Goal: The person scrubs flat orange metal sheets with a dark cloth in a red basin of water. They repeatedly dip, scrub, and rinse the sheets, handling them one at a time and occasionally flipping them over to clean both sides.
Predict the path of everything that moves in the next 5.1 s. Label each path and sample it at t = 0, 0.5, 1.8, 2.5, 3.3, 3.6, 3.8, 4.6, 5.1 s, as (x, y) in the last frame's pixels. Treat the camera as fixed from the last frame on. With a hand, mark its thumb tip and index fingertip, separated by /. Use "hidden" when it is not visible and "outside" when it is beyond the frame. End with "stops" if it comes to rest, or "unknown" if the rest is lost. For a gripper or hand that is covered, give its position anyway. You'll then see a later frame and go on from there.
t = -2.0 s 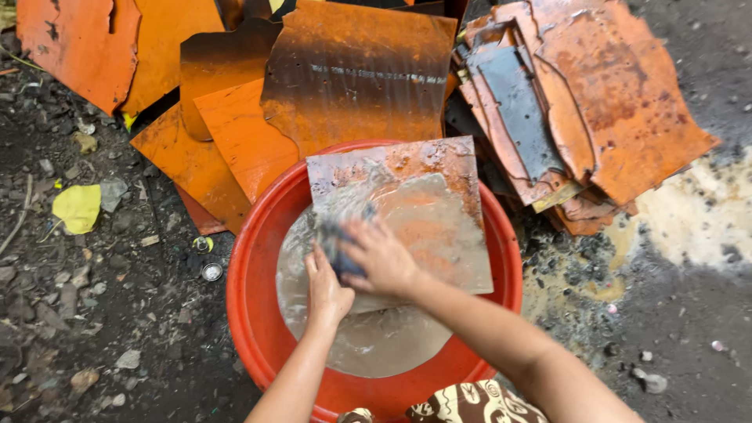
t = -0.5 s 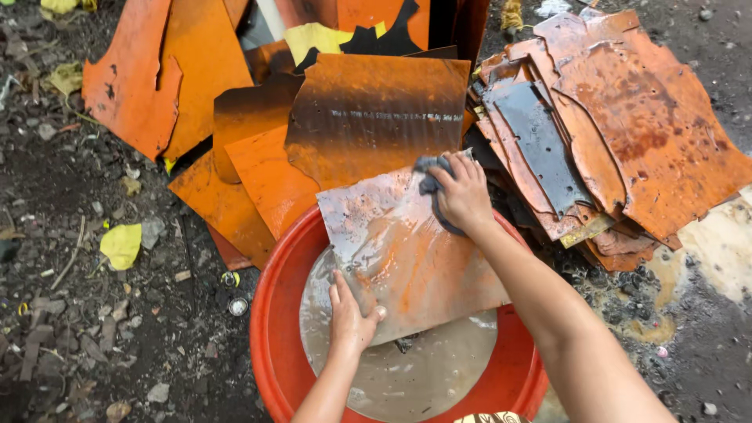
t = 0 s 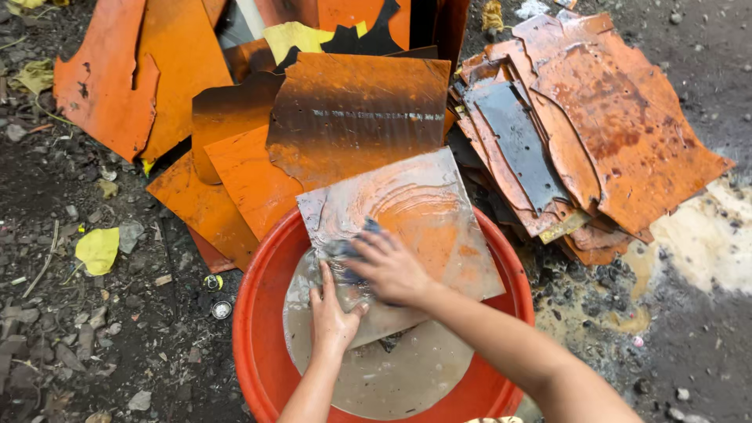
square orange metal sheet: (399, 244) (406, 242) (398, 242) (397, 240) (409, 264) (406, 253) (406, 257) (402, 247) (402, 247)
dark blue-grey cloth: (356, 249) (391, 258) (335, 190) (319, 224) (408, 299) (392, 277) (392, 318) (441, 353) (349, 387)
left hand: (367, 307)/(319, 258) (369, 304)/(323, 251) (366, 306)/(318, 258) (363, 304)/(311, 263) (354, 308)/(313, 263) (361, 309)/(320, 269) (357, 308)/(317, 266) (320, 330)/(287, 305) (334, 386)/(346, 371)
right hand: (370, 277)/(348, 258) (395, 290)/(379, 265) (338, 207)/(323, 180) (321, 251)/(298, 229) (422, 335)/(412, 286) (389, 319)/(375, 293) (408, 357)/(391, 335) (431, 379)/(417, 370) (364, 421)/(357, 412)

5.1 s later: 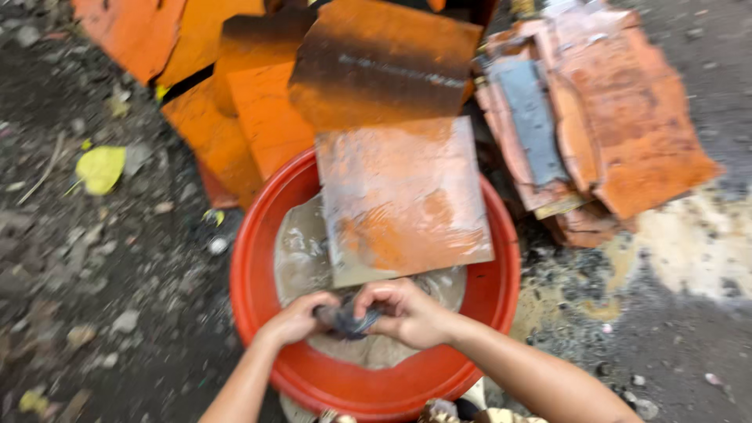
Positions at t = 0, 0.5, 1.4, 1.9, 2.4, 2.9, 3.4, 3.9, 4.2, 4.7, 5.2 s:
dark blue-grey cloth: (345, 320) (391, 221) (395, 233) (392, 230) (390, 226) (389, 227) (389, 224) (370, 233) stops
left hand: (324, 329)/(337, 316) (355, 227)/(363, 207) (353, 239)/(351, 222) (360, 247)/(361, 230) (352, 263)/(328, 225) (351, 263)/(330, 227) (352, 265)/(332, 226) (347, 267)/(327, 228) (345, 266)/(328, 226) (347, 265)/(330, 225) (352, 264)/(331, 227)
right hand: (366, 333)/(361, 324) (442, 215)/(441, 201) (382, 220)/(406, 183) (374, 232)/(392, 186) (366, 250)/(388, 192) (367, 252)/(385, 196) (369, 251)/(384, 197) (377, 268)/(356, 242) (377, 274)/(356, 249) stops

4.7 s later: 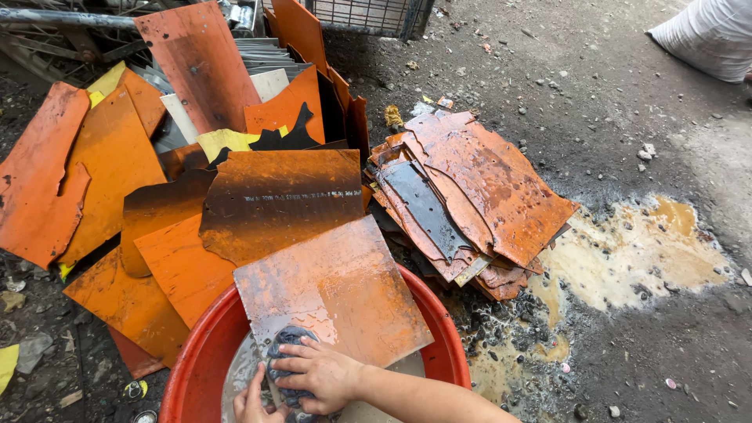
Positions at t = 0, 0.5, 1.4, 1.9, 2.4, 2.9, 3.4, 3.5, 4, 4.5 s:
square orange metal sheet: (331, 305) (331, 305) (332, 303) (329, 305) (328, 305) (323, 323) (343, 304) (340, 306) (333, 305) (332, 304)
dark blue-grey cloth: (290, 362) (291, 361) (293, 359) (293, 358) (291, 357) (341, 335) (294, 350) (296, 368) (307, 311) (325, 326)
left hand: (288, 401)/(260, 362) (293, 398)/(262, 364) (289, 400)/(261, 361) (288, 384)/(257, 351) (290, 382)/(261, 348) (291, 381)/(263, 346) (288, 394)/(269, 354) (295, 397)/(268, 362) (294, 403)/(265, 368) (291, 404)/(266, 371)
right hand: (309, 405)/(281, 385) (308, 407)/(281, 385) (310, 404)/(284, 384) (307, 405)/(282, 386) (306, 404)/(282, 386) (347, 326)/(337, 307) (299, 376)/(285, 360) (311, 376)/(294, 365) (293, 296)/(280, 281) (323, 322)/(305, 318)

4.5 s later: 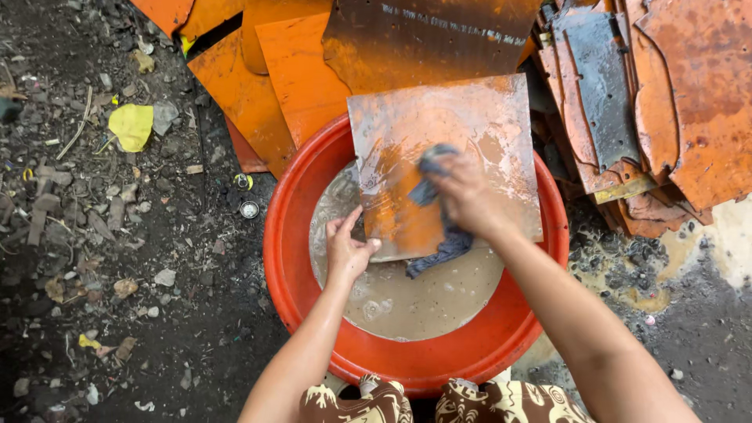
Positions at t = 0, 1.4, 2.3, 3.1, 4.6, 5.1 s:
square orange metal sheet: (444, 168) (448, 175) (415, 180) (412, 181) (415, 182) (419, 183)
dark blue-grey cloth: (439, 194) (469, 266) (482, 278) (468, 234) (492, 203) (491, 272)
left hand: (377, 247)/(360, 209) (368, 211)/(358, 200) (450, 262)/(441, 201) (444, 272)/(443, 199) (455, 275)/(442, 197) (446, 266)/(450, 206)
right hand: (437, 189)/(421, 178) (480, 288)/(465, 275) (470, 309)/(459, 295) (456, 269)/(450, 244) (496, 231)/(488, 211) (497, 300)/(487, 288)

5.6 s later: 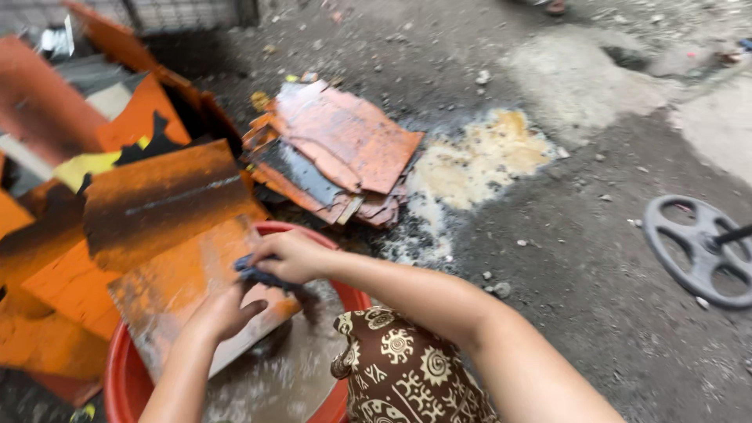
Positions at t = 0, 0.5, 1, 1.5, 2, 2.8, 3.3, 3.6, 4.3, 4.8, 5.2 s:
dark blue-grey cloth: (264, 274) (216, 253) (221, 257) (215, 253) (215, 264) (209, 294) (212, 293) (231, 311) (220, 305) (226, 307) (210, 306)
left hand: (263, 307)/(257, 281) (254, 296)/(216, 266) (221, 264)/(232, 251) (218, 269)/(197, 248) (193, 267)/(183, 263) (182, 262)/(191, 263) (193, 274)/(178, 261) (203, 294)/(187, 279) (225, 326)/(214, 297) (242, 334)/(228, 312) (255, 300)/(221, 282)
right hand: (263, 269)/(254, 266) (209, 253)/(196, 243) (235, 246)/(216, 235) (234, 237)/(220, 224) (239, 230)/(227, 225) (231, 255)/(217, 231) (245, 272)/(236, 257) (242, 271)/(231, 256) (253, 309)/(234, 299) (292, 262)/(296, 247) (281, 306)/(282, 305)

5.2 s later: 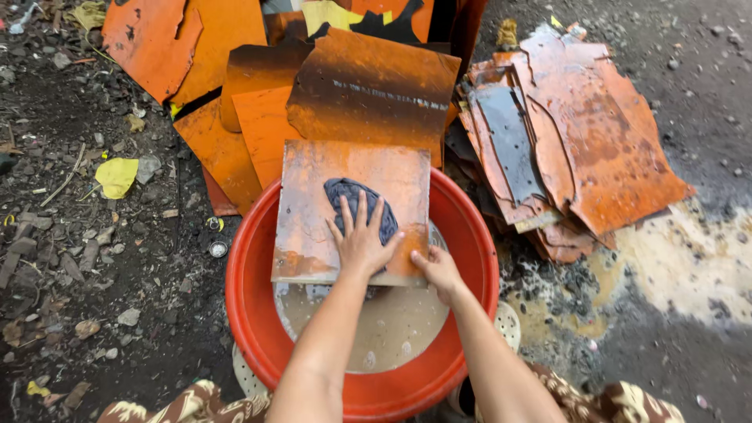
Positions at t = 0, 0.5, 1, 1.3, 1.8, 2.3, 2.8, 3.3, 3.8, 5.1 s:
square orange metal sheet: (353, 213) (361, 201) (365, 190) (369, 196) (363, 196) (369, 189) (365, 193) stops
dark blue-grey cloth: (361, 211) (375, 184) (392, 165) (361, 212) (363, 230) (279, 226) (343, 225) (363, 199) stops
left hand: (400, 233)/(381, 195) (400, 204)/(392, 177) (423, 187)/(410, 161) (379, 242)/(369, 211) (391, 254)/(373, 226) (312, 236)/(286, 217) (379, 248)/(362, 220) (386, 230)/(378, 200) (388, 224)/(378, 199) (387, 224)/(377, 196)

